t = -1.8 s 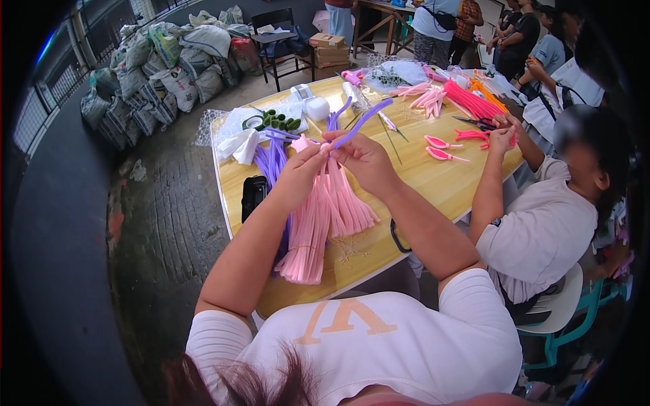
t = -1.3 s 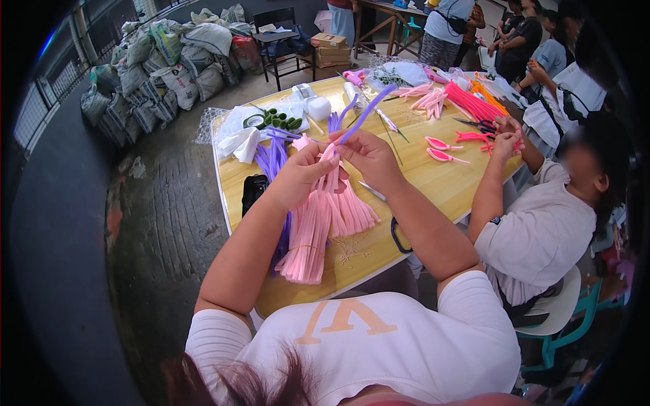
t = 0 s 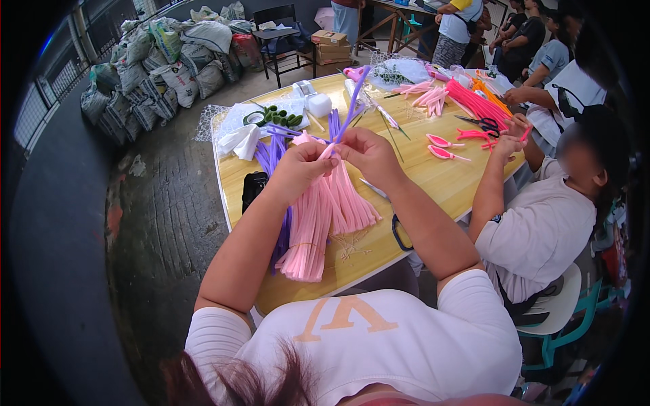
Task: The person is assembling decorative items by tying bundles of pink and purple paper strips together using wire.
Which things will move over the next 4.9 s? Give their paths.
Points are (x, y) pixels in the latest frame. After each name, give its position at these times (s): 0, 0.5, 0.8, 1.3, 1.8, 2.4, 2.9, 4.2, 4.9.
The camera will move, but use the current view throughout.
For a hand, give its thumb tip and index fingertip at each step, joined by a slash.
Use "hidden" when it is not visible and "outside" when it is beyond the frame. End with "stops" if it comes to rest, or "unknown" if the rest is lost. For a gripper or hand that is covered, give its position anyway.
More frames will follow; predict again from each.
left hand: (336, 161)/(335, 162) (330, 155)/(335, 160) (333, 159)/(337, 159) (335, 163)/(336, 160) (330, 154)/(330, 152) (334, 156)/(332, 158) (334, 158)/(334, 160) (336, 160)/(335, 158) (337, 158)/(328, 146)
right hand: (339, 150)/(338, 144) (339, 154)/(334, 143) (341, 154)/(335, 144) (339, 156)/(337, 153) (341, 148)/(338, 148) (353, 133)/(343, 142) (349, 134)/(343, 141) (341, 149)/(334, 146) (340, 149)/(335, 152)

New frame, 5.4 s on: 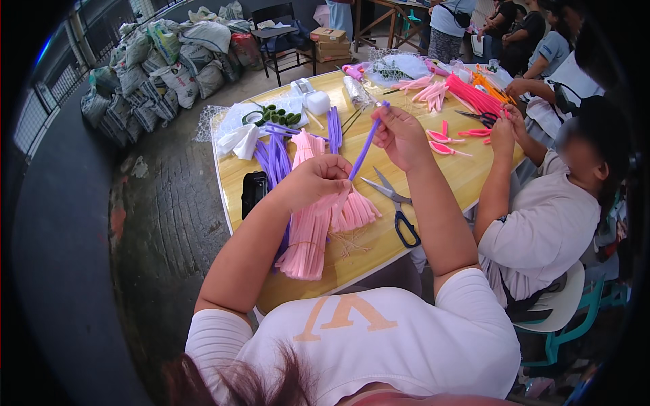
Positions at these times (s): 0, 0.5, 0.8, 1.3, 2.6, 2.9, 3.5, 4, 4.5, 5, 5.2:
small bunch of pink and purple pipe cleaners: (350, 179) (347, 172) (345, 170) (340, 153) (336, 150) (336, 153) (342, 160) (337, 154) (336, 157) (338, 152) (337, 149)
left hand: (347, 183)/(351, 172) (346, 177)/(347, 175) (345, 173)/(342, 175) (341, 158)/(341, 162) (334, 152)/(340, 153) (336, 155)/(339, 158) (338, 167)/(338, 167) (334, 163)/(332, 158) (323, 158)/(335, 163) (331, 160)/(329, 156) (330, 159)/(329, 155)
right hand: (383, 109)/(373, 117) (388, 103)/(373, 107) (392, 103)/(377, 105) (341, 145)/(338, 152) (342, 145)/(340, 143) (341, 152)/(338, 150) (346, 158)/(344, 155) (341, 153)/(342, 158) (338, 157)/(339, 158) (337, 152)/(339, 151) (339, 149)/(340, 150)

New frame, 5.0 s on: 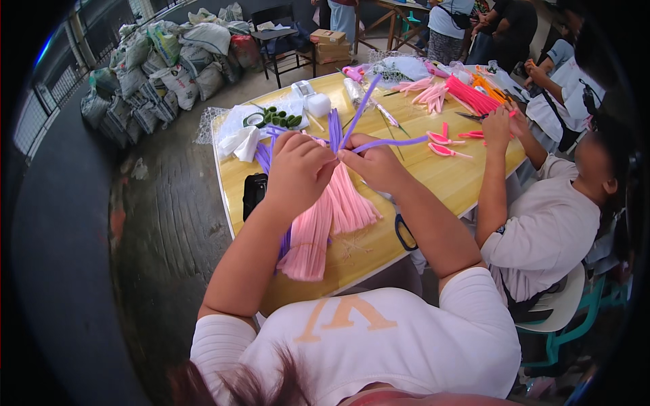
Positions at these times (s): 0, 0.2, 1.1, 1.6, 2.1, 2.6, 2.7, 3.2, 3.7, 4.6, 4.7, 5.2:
left hand: (332, 162)/(330, 158) (331, 161)/(330, 157) (332, 173)/(332, 168) (332, 159)/(335, 162) (330, 158)/(332, 158) (333, 156)/(330, 151) (334, 158)/(332, 151) (330, 157)/(341, 158) (335, 159)/(342, 163) (337, 162)/(340, 164) (337, 158)/(339, 162) (332, 162)/(329, 159)
right hand: (338, 154)/(339, 153) (339, 150)/(340, 152) (343, 169)/(345, 163) (342, 156)/(346, 150) (342, 154)/(342, 147) (342, 144)/(341, 148) (342, 144)/(340, 147) (345, 150)/(337, 146) (344, 156)/(337, 152) (347, 158)/(342, 153) (344, 153)/(337, 150) (344, 150)/(339, 150)

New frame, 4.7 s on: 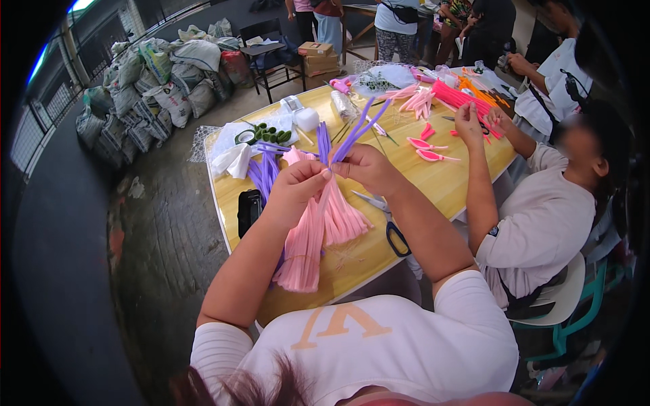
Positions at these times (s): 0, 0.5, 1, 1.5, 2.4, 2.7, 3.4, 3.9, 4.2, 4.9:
small bunch of pink and purple pipe cleaners: (330, 168) (326, 168) (330, 179) (323, 167) (324, 169) (324, 169) (323, 180) (328, 182) (327, 176) (329, 167)
left hand: (326, 172)/(328, 175) (322, 175)/(319, 173) (320, 179)/(328, 179) (318, 170)/(320, 171) (322, 174)/(320, 175) (317, 168)/(321, 169) (315, 180)/(324, 184) (317, 180)/(328, 184) (320, 177)/(326, 178) (321, 174)/(321, 175)
right hand: (333, 166)/(326, 164) (333, 163)/(328, 164) (333, 176)/(331, 177) (329, 166)/(324, 162) (332, 163)/(327, 165) (332, 170)/(325, 164) (332, 178)/(330, 173) (338, 187)/(333, 176) (335, 178)/(334, 171) (333, 170)/(334, 164)

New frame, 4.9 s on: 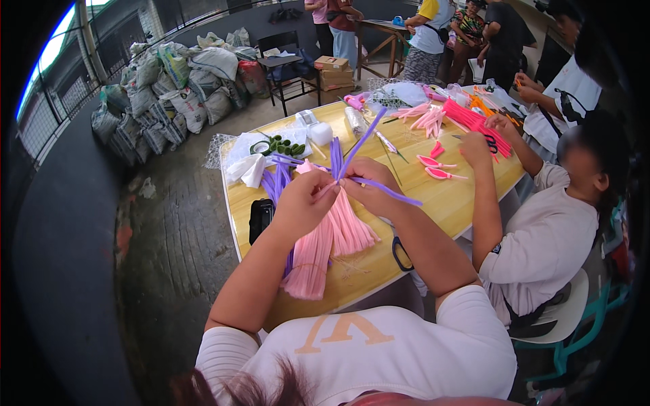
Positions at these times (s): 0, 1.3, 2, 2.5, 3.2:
small bunch of pink and purple pipe cleaners: (338, 182) (334, 196) (336, 191) (334, 182) (339, 180)
right hand: (342, 185)/(343, 179) (341, 199)/(338, 194) (342, 195)/(344, 190) (339, 185)/(340, 179) (340, 184)/(339, 179)

